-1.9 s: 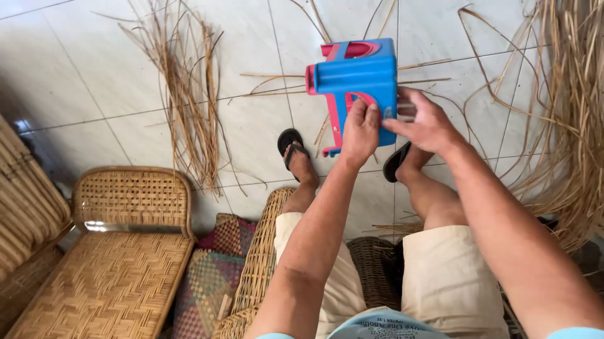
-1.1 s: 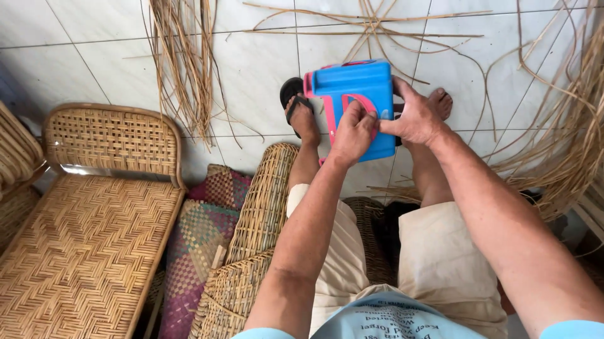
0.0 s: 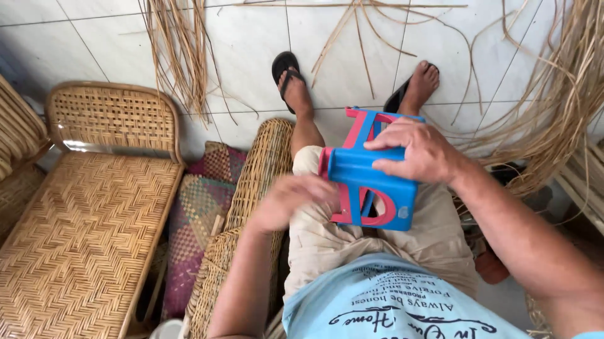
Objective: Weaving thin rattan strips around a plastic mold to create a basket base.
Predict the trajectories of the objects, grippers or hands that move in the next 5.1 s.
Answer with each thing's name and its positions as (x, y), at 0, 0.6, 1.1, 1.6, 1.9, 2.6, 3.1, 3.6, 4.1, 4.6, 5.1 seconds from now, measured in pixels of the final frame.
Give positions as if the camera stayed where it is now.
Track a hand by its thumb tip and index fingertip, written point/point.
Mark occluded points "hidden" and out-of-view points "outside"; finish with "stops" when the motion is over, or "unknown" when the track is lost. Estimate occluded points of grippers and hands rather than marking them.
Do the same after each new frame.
blue plastic stool: (379, 171) (386, 153) (422, 153) (382, 78) (376, 78) (343, 142) (351, 123) stops
pink plastic stool: (353, 174) (368, 157) (334, 167) (245, 55) (283, 35) (290, 21) (317, 87) (343, 108) (346, 92) (367, 95) (387, 56)
star-shaped woven rattan base: (357, 4) (357, 4) (357, 4) (357, 4) (357, 4) (357, 4) (357, 4) (357, 4) (355, 88) (381, 52) (409, 13)
left hand: (317, 188)/(327, 194) (374, 157)/(374, 157) (313, 181)/(316, 181) (262, 72)/(263, 68) (288, 57)/(288, 50) (280, 44)/(280, 37) (292, 92)/(291, 74) (339, 123)/(334, 101) (328, 103)/(328, 79) (354, 81)/(356, 67) (358, 38)/(366, 33)
right hand: (372, 167)/(368, 150) (391, 193)/(392, 170) (426, 215)/(448, 190) (378, 128)/(393, 91) (364, 121)/(367, 80) (353, 124)/(360, 133) (352, 88)/(361, 91) (355, 34)/(364, 30) (360, 31)/(368, 7) unknown

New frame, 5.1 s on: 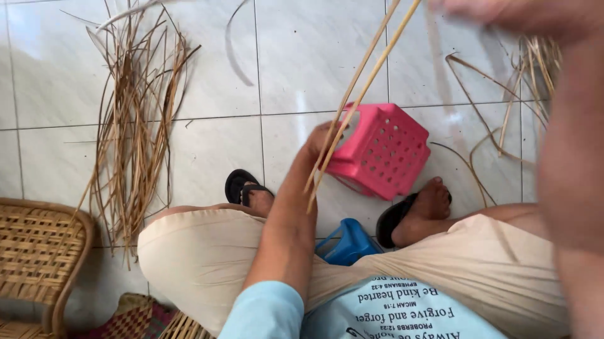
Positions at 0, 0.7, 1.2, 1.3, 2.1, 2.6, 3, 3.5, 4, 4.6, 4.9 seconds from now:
pink plastic stool: (377, 151) (339, 120) stops
star-shaped woven rattan base: (406, 9) (339, 130) (344, 108) (342, 106) (345, 96) (335, 94) (328, 92) (316, 101) (336, 100) (343, 97) (348, 101)
left hand: (339, 129)/(347, 127) (277, 154)/(274, 164) (340, 120)/(336, 113) (342, 121)/(333, 114) (342, 125)/(336, 118) (340, 124)/(334, 116) (341, 123)/(336, 115) (342, 122)/(337, 112) (340, 119)/(343, 102) (340, 123)/(344, 108) (341, 120)/(345, 101)
right hand: (400, 42)/outside (343, 129)/(350, 102) (347, 127)/(355, 101) (347, 127)/(351, 106) (345, 121)/(349, 105) (343, 121)/(349, 101) (343, 118)/(350, 102) (344, 115)/(343, 97) (343, 114)/(344, 99) (343, 117)/(348, 103) (346, 117)/(349, 94)

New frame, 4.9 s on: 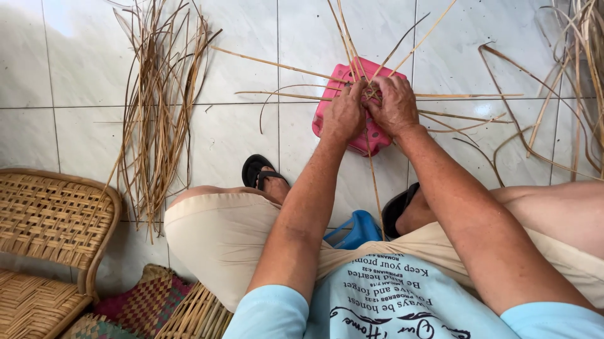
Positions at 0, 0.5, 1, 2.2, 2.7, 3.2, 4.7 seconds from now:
star-shaped woven rattan base: (368, 89) (366, 91) (362, 101) (359, 94) stops
thin rattan strip: hidden hidden hidden hidden (151, 142) (49, 107) (333, 91)
left hand: (362, 106)/(367, 86) (363, 107)/(367, 87) (560, 142)/(582, 123) (174, 158)/(170, 152) (158, 149)/(160, 147) (38, 122)/(51, 119) (331, 95)/(335, 97)
right hand: (366, 103)/(372, 79) (369, 102)/(368, 85) (363, 106)/(366, 85) (359, 100)/(360, 79) (362, 101)/(365, 78) (357, 99)/(353, 78) (380, 85)/(375, 75)

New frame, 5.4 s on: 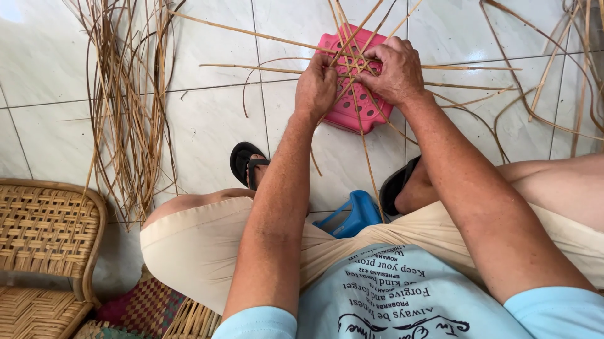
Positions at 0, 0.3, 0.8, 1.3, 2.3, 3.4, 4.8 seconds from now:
star-shaped woven rattan base: (353, 64) (355, 64) (356, 65) (353, 68) (355, 76) outside (358, 59)
thin rattan strip: (333, 62) (349, 62) (358, 52) (359, 55) (335, 62) outside (325, 44)
left hand: (330, 68)/(333, 72) (355, 77)/(350, 50) (357, 77)/(348, 54) (333, 64)/(330, 58) (316, 70)/(314, 73) outside (319, 43)/(321, 41)
right hand: (355, 79)/(366, 57) (357, 78)/(365, 56) (359, 77)/(362, 55) (357, 79)/(363, 61) (359, 92)/(365, 66) outside (358, 81)/(359, 61)

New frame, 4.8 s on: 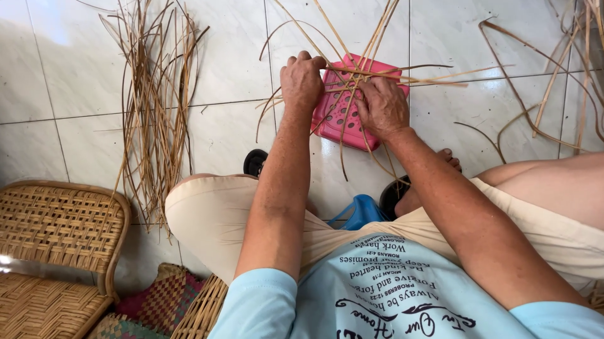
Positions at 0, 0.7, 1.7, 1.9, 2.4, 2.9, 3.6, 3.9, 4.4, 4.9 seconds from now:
thin rattan strip: (328, 68) (350, 68) (354, 65) (354, 64) (347, 57) (339, 58) (364, 66) (366, 66) (365, 69) (358, 68)
left hand: (323, 67)/(325, 65) (339, 68)/(334, 67) (347, 68)/(341, 71) (346, 67)/(340, 70) (342, 69)/(338, 69) (337, 67)/(336, 65) (346, 69)/(348, 71) (347, 71)/(347, 71) (350, 62)/(348, 69) (353, 65)/(351, 68)
right hand: (357, 100)/(358, 83) (357, 98)/(365, 67) (359, 91)/(363, 79) (359, 88)/(362, 77) (357, 65)/(360, 62) (343, 60)/(348, 57) (348, 68)/(352, 61) (364, 84)/(363, 67) (364, 88)/(361, 82) (364, 86)/(364, 78)

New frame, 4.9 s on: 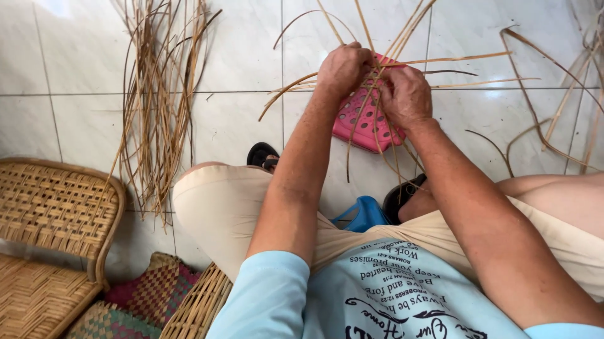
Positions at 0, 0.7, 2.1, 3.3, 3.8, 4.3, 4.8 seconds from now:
thin rattan strip: (377, 65) (390, 66) (377, 68) (373, 69) (388, 68) (384, 71) (383, 67)
left hand: (372, 62)/(370, 65) (380, 71)/(374, 66) (374, 79)/(375, 72) (347, 67)/(338, 72) (372, 60)/(365, 46) (366, 62)/(354, 65) (357, 93)/(342, 109)
right hand: (382, 85)/(383, 77) (383, 87)/(385, 65) (385, 88)/(383, 72) (384, 84)/(372, 68) (378, 90)/(370, 65) (385, 81)/(373, 72) (382, 86)/(372, 65)

